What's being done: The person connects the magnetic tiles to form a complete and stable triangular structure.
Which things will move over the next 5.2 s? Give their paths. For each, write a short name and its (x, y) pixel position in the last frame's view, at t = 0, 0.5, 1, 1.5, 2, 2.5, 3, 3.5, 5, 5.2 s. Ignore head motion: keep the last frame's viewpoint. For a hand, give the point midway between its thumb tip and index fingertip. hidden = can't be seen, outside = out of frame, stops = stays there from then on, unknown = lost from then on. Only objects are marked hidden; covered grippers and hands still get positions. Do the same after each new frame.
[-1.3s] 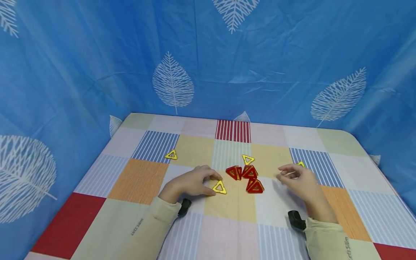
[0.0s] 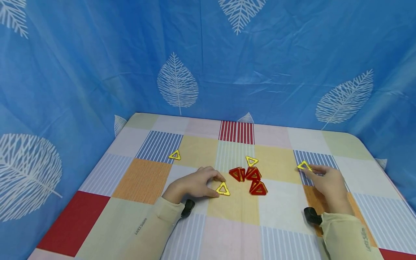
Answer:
yellow and red triangular tile: (304, 167) (284, 160) (253, 177) (235, 189) (232, 190) stops
yellow and red triangular tile: (176, 155) (176, 155) (176, 155) (176, 155) (176, 155) (176, 155) (176, 155) hidden (205, 164) (213, 174)
left hand: (224, 190) (224, 190) (224, 190) (225, 190) (225, 191) (224, 191) (223, 189) (196, 159) (206, 163) (214, 173)
right hand: (311, 169) (288, 161) (257, 179) (239, 191) (235, 190) (228, 192) stops

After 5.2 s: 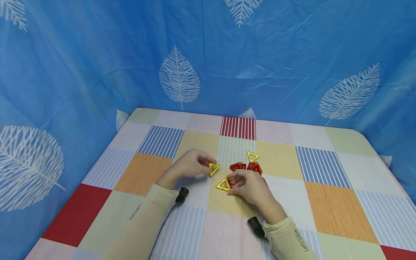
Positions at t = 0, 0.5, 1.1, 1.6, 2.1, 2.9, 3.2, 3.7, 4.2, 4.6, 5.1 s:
yellow and red triangular tile: (213, 169) (222, 180) (224, 180) (221, 181) stops
yellow and red triangular tile: (253, 157) (253, 157) (253, 157) (253, 157) (253, 157) (253, 157) (253, 157) (253, 156) (262, 150) (258, 154) (242, 179)
left hand: (215, 168) (222, 179) (225, 182) (221, 181) (225, 185) stops
right hand: (228, 187) (229, 187) (228, 187) (232, 184) (233, 183) (262, 155) (260, 155) (259, 157) (267, 151) (265, 155) (248, 179)

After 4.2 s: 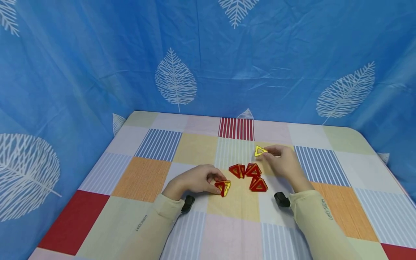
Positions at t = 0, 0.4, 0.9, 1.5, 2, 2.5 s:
yellow and red triangular tile: (260, 151) (256, 155) (241, 181) (229, 185) stops
right hand: (266, 152) (263, 156) (246, 180) (233, 187) (229, 187) (229, 188)

